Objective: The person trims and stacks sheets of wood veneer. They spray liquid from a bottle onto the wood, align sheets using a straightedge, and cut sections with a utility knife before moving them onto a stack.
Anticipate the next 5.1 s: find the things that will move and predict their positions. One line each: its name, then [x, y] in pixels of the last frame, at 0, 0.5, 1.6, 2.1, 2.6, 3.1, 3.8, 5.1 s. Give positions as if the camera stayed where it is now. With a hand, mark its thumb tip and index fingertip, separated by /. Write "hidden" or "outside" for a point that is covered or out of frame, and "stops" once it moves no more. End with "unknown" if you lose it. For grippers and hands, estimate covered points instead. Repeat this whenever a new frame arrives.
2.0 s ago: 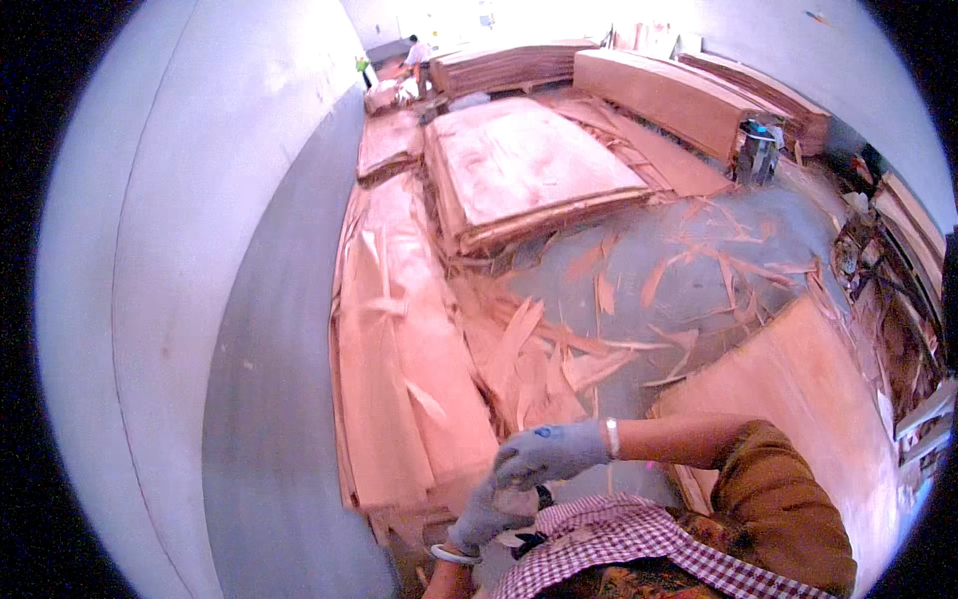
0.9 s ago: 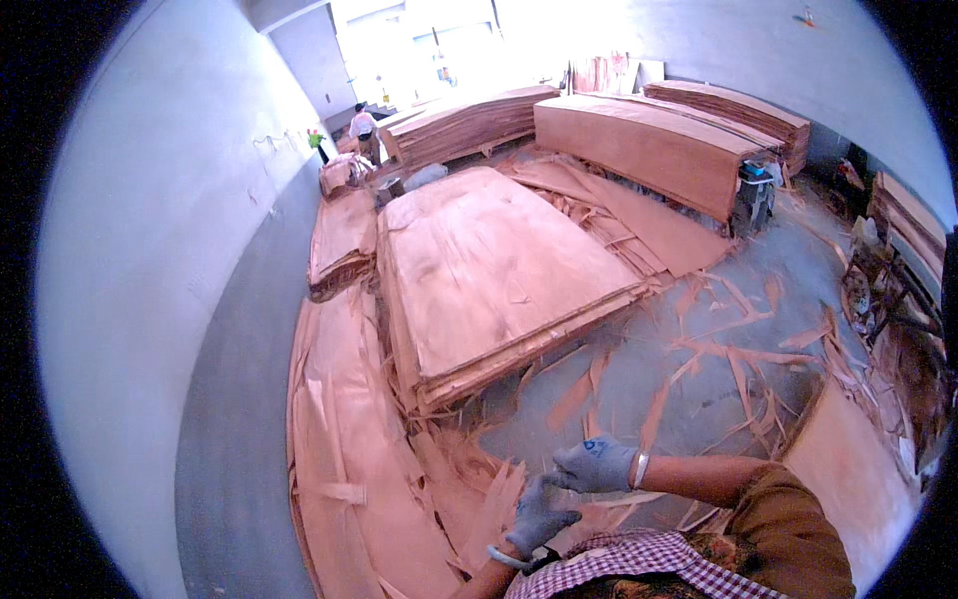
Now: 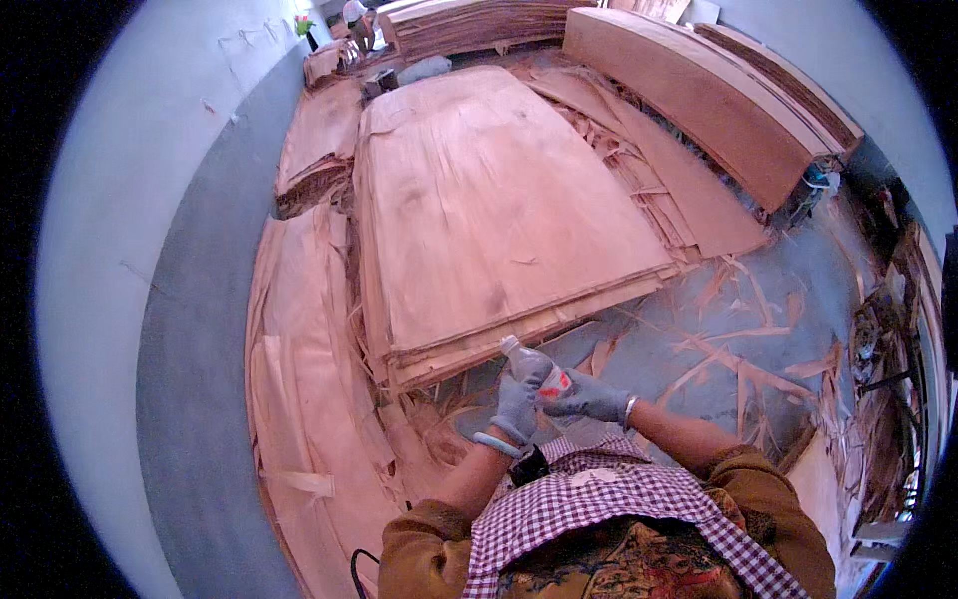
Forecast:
clear plastic bottle with red label: [542, 374] [564, 253] [593, 220] [546, 188] [480, 219] [497, 236] [610, 273] [530, 273]
left hand: [544, 366]/[542, 364] [549, 258]/[570, 260] [593, 214]/[599, 231] [542, 170]/[552, 183] [461, 207]/[480, 213] [476, 219]/[494, 227] [611, 250]/[615, 274] [519, 277]/[524, 290]
right hand: [547, 404]/[542, 385] [561, 245]/[554, 262] [584, 198]/[576, 211] [543, 176]/[540, 190] [472, 215]/[471, 225] [485, 233]/[484, 243] [601, 245]/[594, 255] [529, 273]/[529, 275]

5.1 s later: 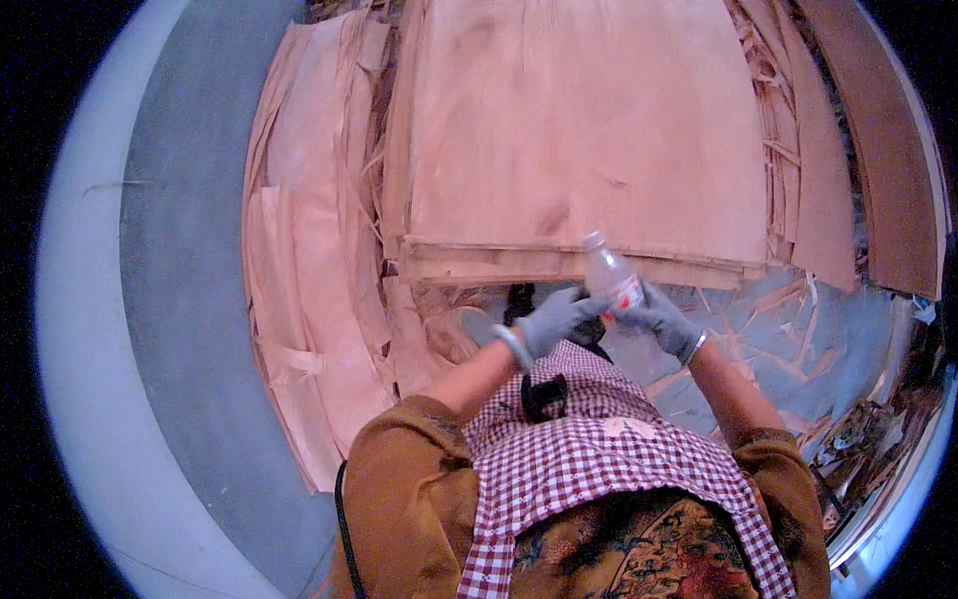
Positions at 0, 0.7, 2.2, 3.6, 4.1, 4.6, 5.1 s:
clear plastic bottle with red label: [620, 297] [503, 305] [571, 257] outside [652, 199] [650, 162] [658, 409]
bunch of wide veneer sheets: [576, 97] [542, 128] [590, 49] [631, 66] [627, 93] [604, 102] [605, 96]
left hand: [602, 302]/[599, 303] [429, 250]/[413, 251] [544, 208]/[547, 200] [567, 237]/[570, 219] [567, 230]/[572, 212] [503, 231]/[499, 222] [452, 263]/[445, 255]
right hand: [618, 314]/[616, 289] [494, 312]/[506, 302] [562, 268]/[567, 261] outside [646, 216]/[657, 186] [646, 186]/[664, 167] [661, 421]/[666, 408]

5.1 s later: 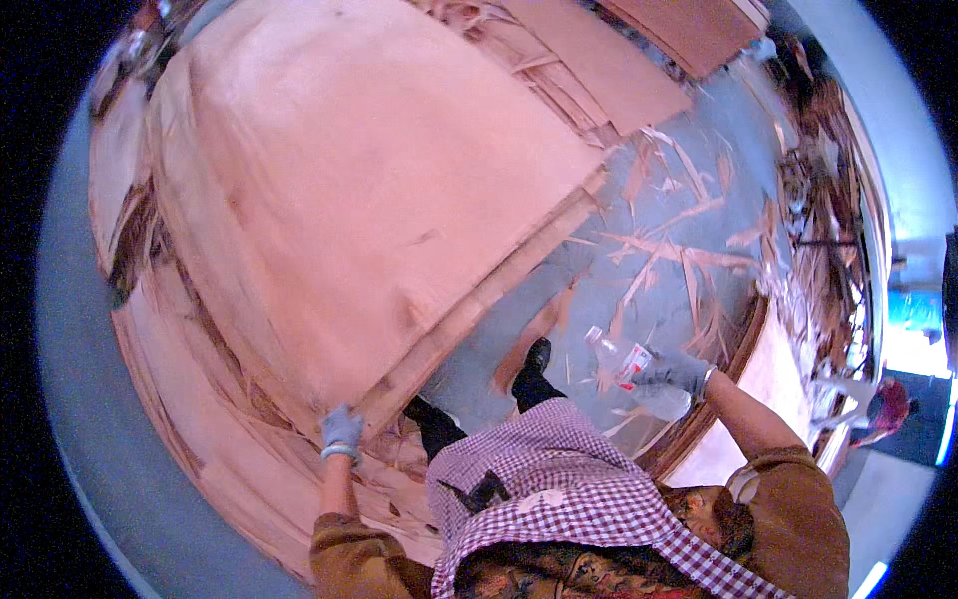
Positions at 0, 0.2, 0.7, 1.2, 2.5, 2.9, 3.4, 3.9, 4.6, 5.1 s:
clear plastic bottle with red label: [636, 371] [697, 345] [742, 270] [696, 230] [697, 224] [707, 216] [701, 214] [685, 171] [694, 209] [721, 223]
bunch of wide veneer sheets: [367, 165] [393, 146] [392, 104] [432, 112] [377, 76] [354, 88] [371, 101] [355, 104] [370, 108] [395, 86]
left hand: [368, 415]/[358, 413] [465, 351]/[454, 344] [557, 241]/[545, 237] [592, 207]/[580, 203] [529, 192]/[518, 191] [505, 221]/[497, 227] [518, 199]/[502, 202] [478, 230]/[463, 232] [479, 228]/[467, 231] [555, 181]/[541, 183]
right hand: [647, 379]/[642, 362] [707, 359]/[692, 337] [756, 269]/[725, 265] [707, 230]/[686, 236] [709, 224]/[686, 225] [717, 220]/[692, 218] [709, 218]/[691, 217] [691, 175]/[683, 172] [696, 213]/[696, 218] [722, 221]/[715, 228]

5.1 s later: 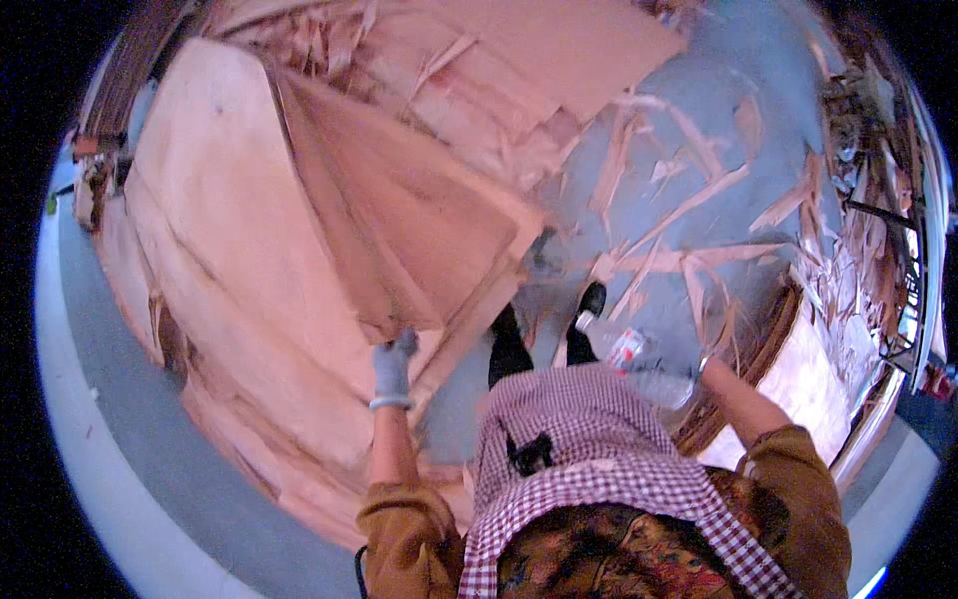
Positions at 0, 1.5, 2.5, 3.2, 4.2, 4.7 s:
clear plastic bottle with red label: [635, 356] [876, 143] hidden hidden hidden hidden
bunch of wide veneer sheets: [277, 202] [249, 98] [249, 98] [249, 98] hidden hidden
left hand: [408, 333]/[404, 324] [760, 21]/[749, 17] unknown
right hand: [623, 370]/[633, 351] [884, 146]/[865, 136] unknown

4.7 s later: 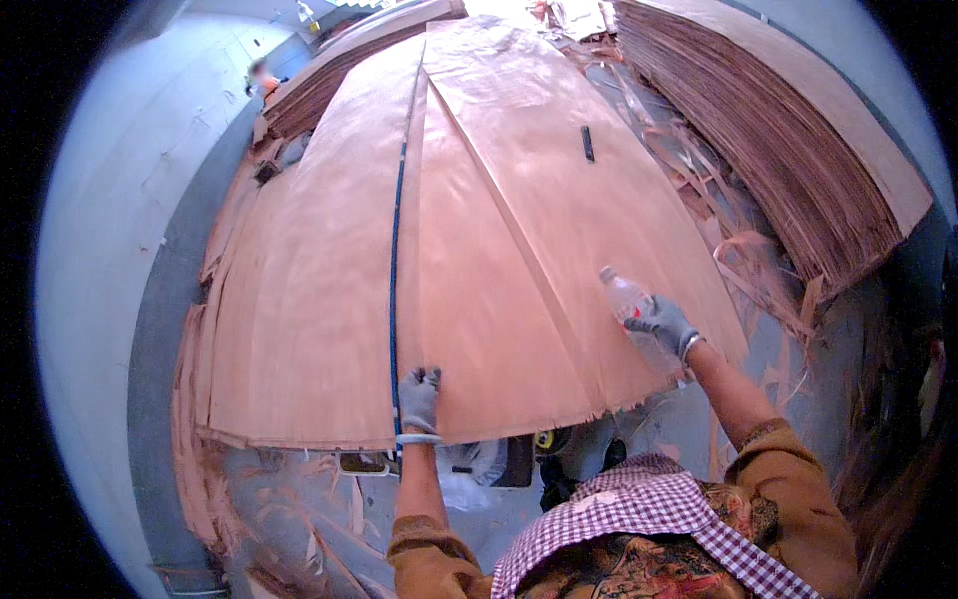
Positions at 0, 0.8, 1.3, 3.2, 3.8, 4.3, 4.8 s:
clear plastic bottle with red label: [638, 313] [644, 317] [646, 315] [631, 297] [688, 471] [560, 203] [580, 270]
left hand: [440, 365]/[442, 371] [473, 367]/[468, 345] [526, 296]/[477, 303] [573, 303]/[560, 275] [573, 313]/[555, 280] [565, 336]/[559, 302] [568, 336]/[563, 302]
right hand: [630, 325]/[643, 310] [633, 326]/[651, 310] [635, 326]/[652, 313] [616, 292]/[627, 295] [684, 467]/[683, 459] [538, 192]/[544, 197] [573, 277]/[573, 272]

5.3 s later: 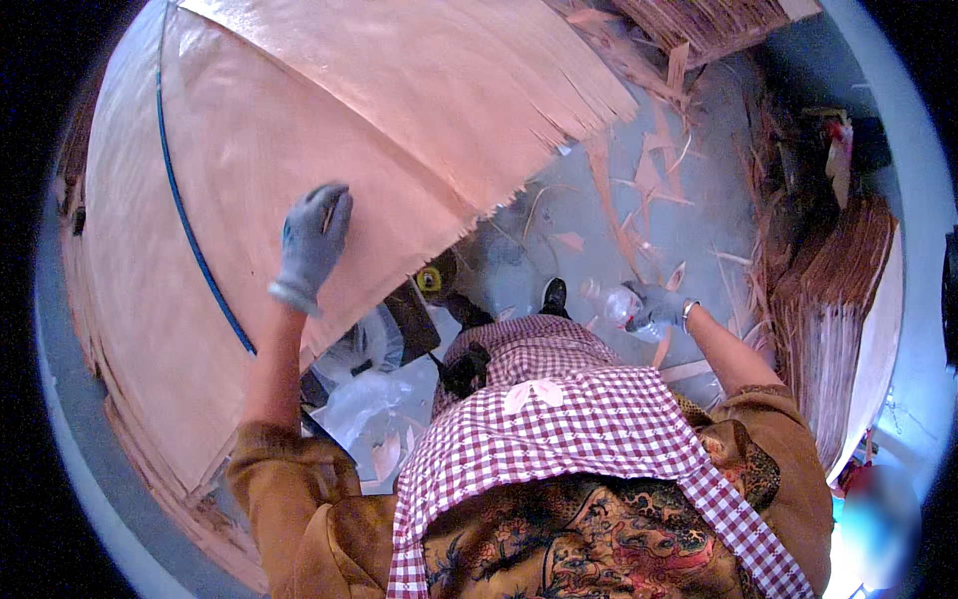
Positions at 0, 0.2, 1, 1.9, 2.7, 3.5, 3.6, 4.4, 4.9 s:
clear plastic bottle with red label: [617, 307] [595, 298] [496, 244] [448, 248] hidden hidden hidden hidden hidden
left hand: [346, 201]/[344, 186] [452, 313]/[444, 299] [494, 249]/[489, 240] [445, 268]/[442, 259] [600, 252]/[601, 232] [482, 150]/[434, 132] [491, 136]/[441, 124] [522, 155]/[472, 148] [544, 83]/[527, 98]
right hand: [628, 331]/[619, 289] [612, 322]/[596, 282] [583, 368]/[580, 353] [567, 354]/[564, 340] [663, 255]/[654, 244] [665, 106]/[652, 103] [665, 83]/[654, 81] outside outside

